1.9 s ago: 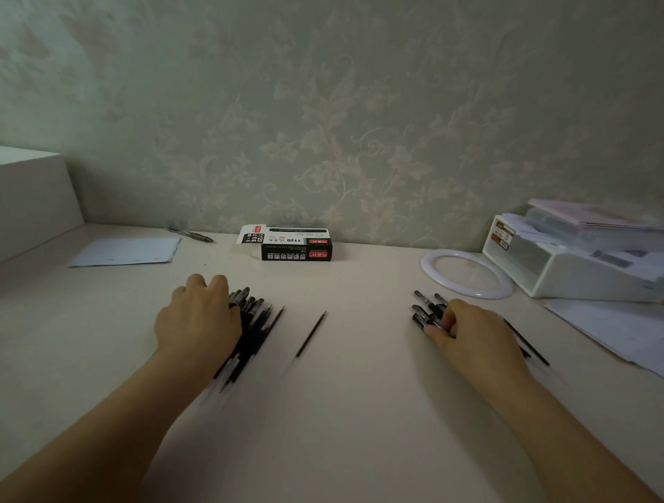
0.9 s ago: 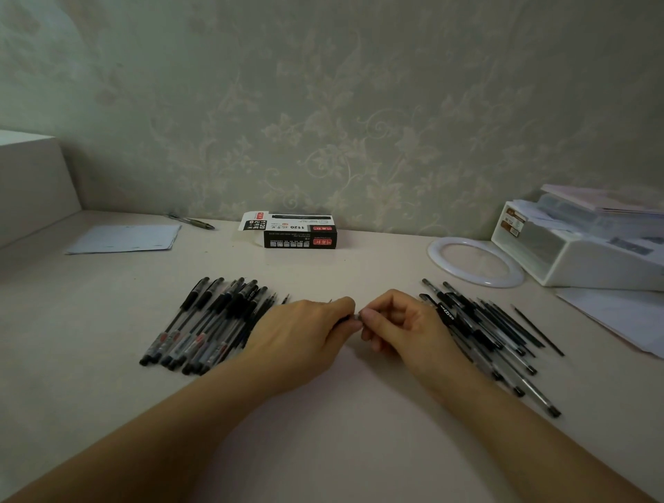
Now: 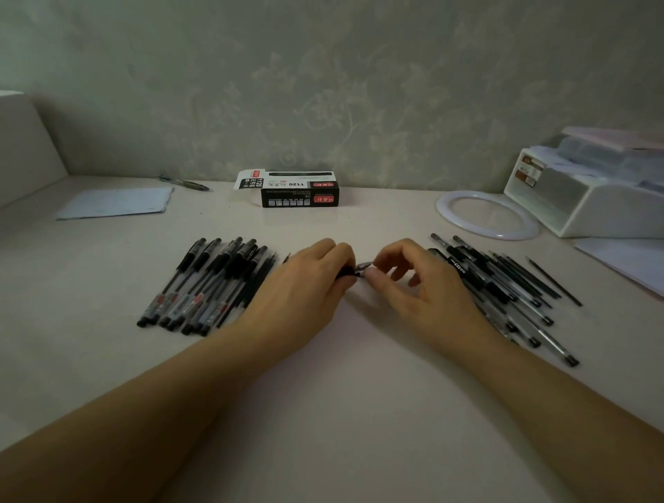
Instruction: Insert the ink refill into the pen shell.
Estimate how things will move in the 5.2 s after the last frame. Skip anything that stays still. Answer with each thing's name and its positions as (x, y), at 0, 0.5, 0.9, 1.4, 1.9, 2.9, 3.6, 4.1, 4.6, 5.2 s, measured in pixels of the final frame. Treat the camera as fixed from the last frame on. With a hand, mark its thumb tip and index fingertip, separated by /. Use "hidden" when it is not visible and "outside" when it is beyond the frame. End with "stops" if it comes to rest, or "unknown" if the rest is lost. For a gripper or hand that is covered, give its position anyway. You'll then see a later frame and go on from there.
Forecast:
clear pen barrel with black grip: (342, 273) (348, 280) (350, 281) (348, 277) (347, 272) (344, 265) (342, 264) (290, 262) (289, 246) (286, 224)
silver cone pen tip: (363, 267) (370, 278) (370, 277) (376, 274) (386, 260) (390, 280) stops
thin black ink refill: hidden hidden hidden hidden (370, 266) (364, 258) (457, 231) (430, 273) hidden hidden
left hand: (357, 273)/(352, 269) (364, 278)/(363, 283) (370, 284)/(358, 284) (366, 277)/(360, 283) (362, 269)/(368, 265) (357, 261)/(365, 254) (354, 259)/(360, 253) (311, 267)/(292, 252) (279, 268)/(273, 260) (297, 226)/(277, 203)
right hand: (367, 270)/(374, 266) (369, 278)/(365, 283) (370, 275)/(369, 282) (367, 279)/(369, 266) (385, 259)/(384, 262) (382, 262)/(385, 255) (458, 215)/(453, 224) (430, 265)/(432, 262) (424, 266)/(429, 256) (386, 249)/(387, 244)

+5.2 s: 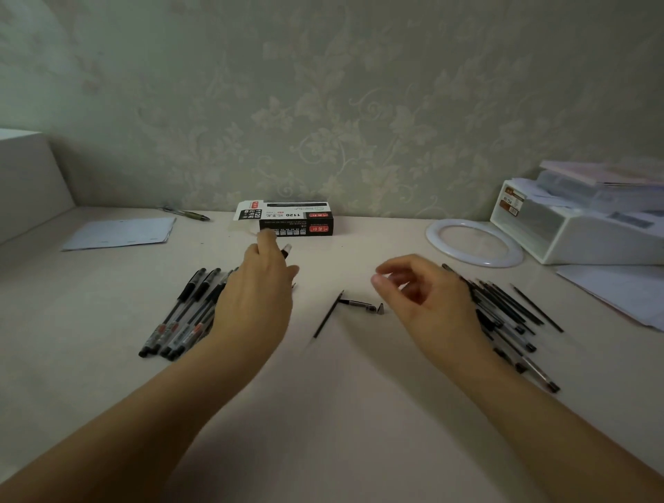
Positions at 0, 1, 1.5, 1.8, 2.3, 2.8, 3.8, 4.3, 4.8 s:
clear pen barrel with black grip: (282, 256) (329, 271) (332, 295) (331, 298) (332, 300) (327, 294) (334, 309) (339, 307) (341, 306)
silver cone pen tip: (381, 308) (381, 308) (381, 308) (381, 308) (381, 308) (381, 308) (361, 298) stops
thin black ink refill: (293, 287) (345, 316) (408, 269) (408, 268) (406, 268) (357, 273) hidden hidden hidden
left hand: (292, 258)/(274, 237) (351, 268)/(345, 254) (351, 284)/(364, 278) (352, 285)/(360, 283) (354, 292)/(360, 292) (348, 286)/(355, 273) (360, 303)/(366, 300) (356, 305)/(362, 303) (360, 308)/(361, 303)
right hand: (375, 280)/(376, 275) (344, 306)/(341, 317) (412, 263)/(404, 266) (412, 263)/(403, 265) (405, 263)/(395, 268) (375, 279)/(378, 275) (368, 298)/(364, 293) (362, 298)/(362, 309) (359, 291)/(368, 316)

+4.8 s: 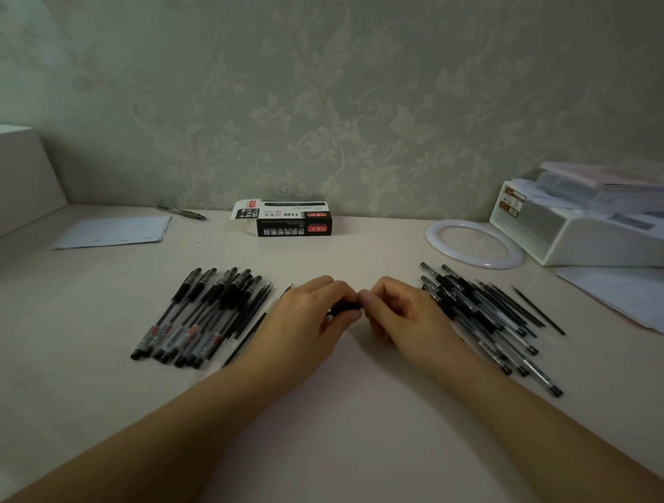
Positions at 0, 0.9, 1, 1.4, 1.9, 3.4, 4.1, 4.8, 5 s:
clear pen barrel with black grip: (340, 308) (341, 307) (341, 305) (339, 308) (328, 303) (340, 301) (346, 299) (323, 282) (242, 256)
clear pen cap with black clip: hidden hidden hidden hidden (362, 306) (367, 297) (368, 294) (354, 272) (263, 247)
left hand: (359, 309)/(361, 304) (359, 312)/(356, 309) (358, 310)/(355, 307) (359, 312)/(358, 308) (347, 304)/(344, 301) (352, 300)/(350, 301) (356, 298)/(349, 297) (334, 277)/(329, 274) (242, 250)/(239, 247)
right hand: (358, 292)/(368, 318) (362, 289)/(374, 325) (363, 284)/(368, 323) (362, 295)/(366, 322) (351, 312)/(348, 291) (371, 291)/(361, 294) (372, 289)/(360, 292) (373, 282)/(365, 283) (368, 290)/(360, 295)

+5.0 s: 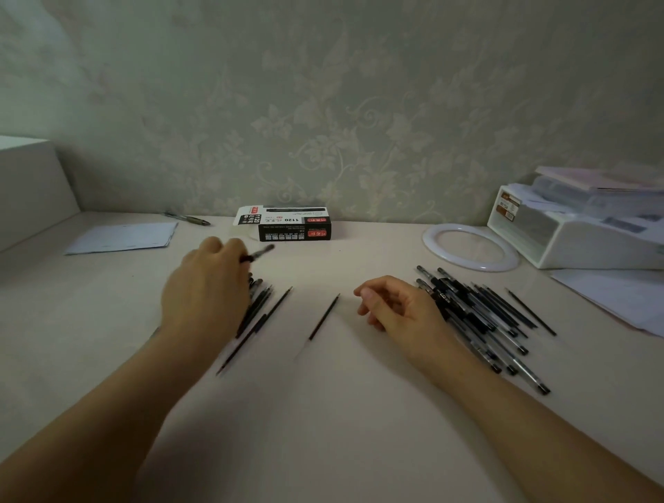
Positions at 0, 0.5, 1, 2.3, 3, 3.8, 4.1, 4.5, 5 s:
clear pen barrel with black grip: (243, 260) (223, 285) hidden hidden hidden hidden hidden hidden hidden
clear pen cap with black clip: (262, 251) (238, 274) hidden hidden hidden hidden hidden hidden hidden
thin black ink refill: hidden hidden (421, 307) (405, 340) (372, 365) (347, 404) (333, 417) (319, 440) (295, 466)
clear pen barrel with black grip: hidden hidden (448, 307) (434, 298) (355, 299) (337, 305) (325, 290) (330, 312) (339, 302)
clear pen cap with black clip: hidden hidden (426, 290) (412, 280) (383, 286) (362, 297) (380, 280) (368, 308) (364, 322)
silver cone pen tip: hidden hidden hidden hidden hidden hidden (343, 282) (348, 310) (358, 300)
left hand: (243, 254)/(240, 251) (221, 273)/(215, 282) (320, 292)/(318, 289) (333, 302)/(332, 310) (353, 300)/(349, 298) (358, 302)/(323, 312) (347, 288)/(320, 299) (336, 305)/(332, 306) (348, 303)/(346, 297)
right hand: (362, 292)/(355, 297) (376, 293)/(370, 293) (425, 294)/(442, 291) (413, 286)/(434, 295) (364, 283)/(361, 295) (355, 291)/(357, 306) (381, 283)/(386, 283) (373, 310)/(371, 311) (351, 298)/(346, 307)

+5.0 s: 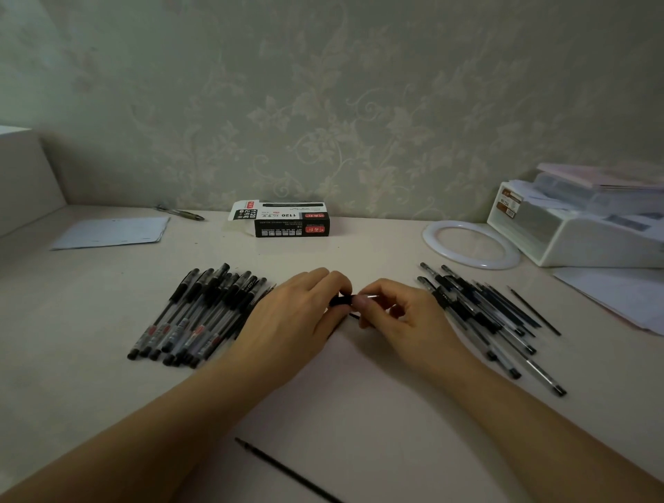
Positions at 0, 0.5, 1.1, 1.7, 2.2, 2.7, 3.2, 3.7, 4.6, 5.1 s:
thin black ink refill: (296, 476) (242, 493) hidden hidden hidden hidden hidden hidden hidden hidden
clear pen barrel with black grip: (340, 301) (342, 300) (339, 300) (341, 302) (339, 300) (335, 296) (337, 287) (337, 289) (292, 291) (292, 290)
silver cone pen tip: (360, 299) (359, 301) (362, 299) (360, 302) (361, 301) (385, 306) stops
thin black ink refill: hidden hidden hidden hidden hidden (353, 289) (357, 279) (373, 270) (528, 312) hidden
left hand: (350, 302)/(347, 296) (349, 299)/(348, 298) (346, 300)/(344, 300) (348, 302)/(346, 302) (347, 300)/(343, 300) (334, 291)/(356, 275) (338, 283)/(361, 265) (338, 285)/(362, 261) (308, 299)/(288, 289) (299, 288)/(283, 285)
right hand: (353, 297)/(347, 306) (358, 301)/(351, 306) (355, 300)/(354, 292) (358, 293)/(356, 308) (362, 291)/(359, 302) (390, 310)/(383, 308) (367, 286)/(360, 288) (398, 259)/(386, 260) (451, 283)/(453, 286) (419, 269)/(417, 268)

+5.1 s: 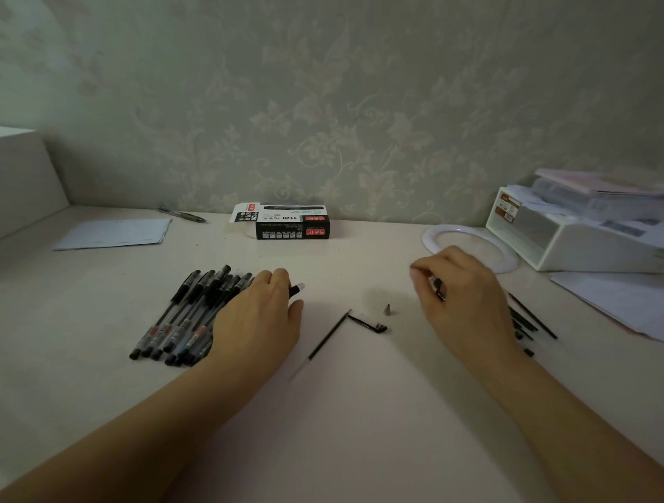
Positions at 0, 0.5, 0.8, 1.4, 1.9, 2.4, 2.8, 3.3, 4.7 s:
clear pen barrel with black grip: (293, 291) (327, 319) (319, 300) (335, 296) (329, 297) (331, 302) (323, 299) (322, 305) (327, 313)
silver cone pen tip: (387, 309) (387, 309) (387, 309) (387, 309) (387, 309) (387, 309) (387, 309) (384, 310) (357, 302)
thin black ink refill: (325, 339) (336, 328) (329, 306) (395, 277) (400, 274) (387, 279) (349, 286) (348, 295) hidden
left hand: (300, 290)/(284, 287) (339, 317)/(323, 320) (328, 299)/(309, 300) (344, 294)/(351, 287) (346, 291)/(356, 282) (351, 297)/(359, 289) (342, 292)/(354, 282) (343, 299)/(355, 291) (351, 307)/(362, 302)
right hand: (418, 272)/(416, 271) (389, 287)/(384, 291) (381, 286)/(373, 283) (417, 256)/(398, 272) (426, 257)/(406, 269) (405, 260)/(387, 272) (402, 272)/(400, 281) (389, 310)/(387, 299) (363, 303)/(360, 298)

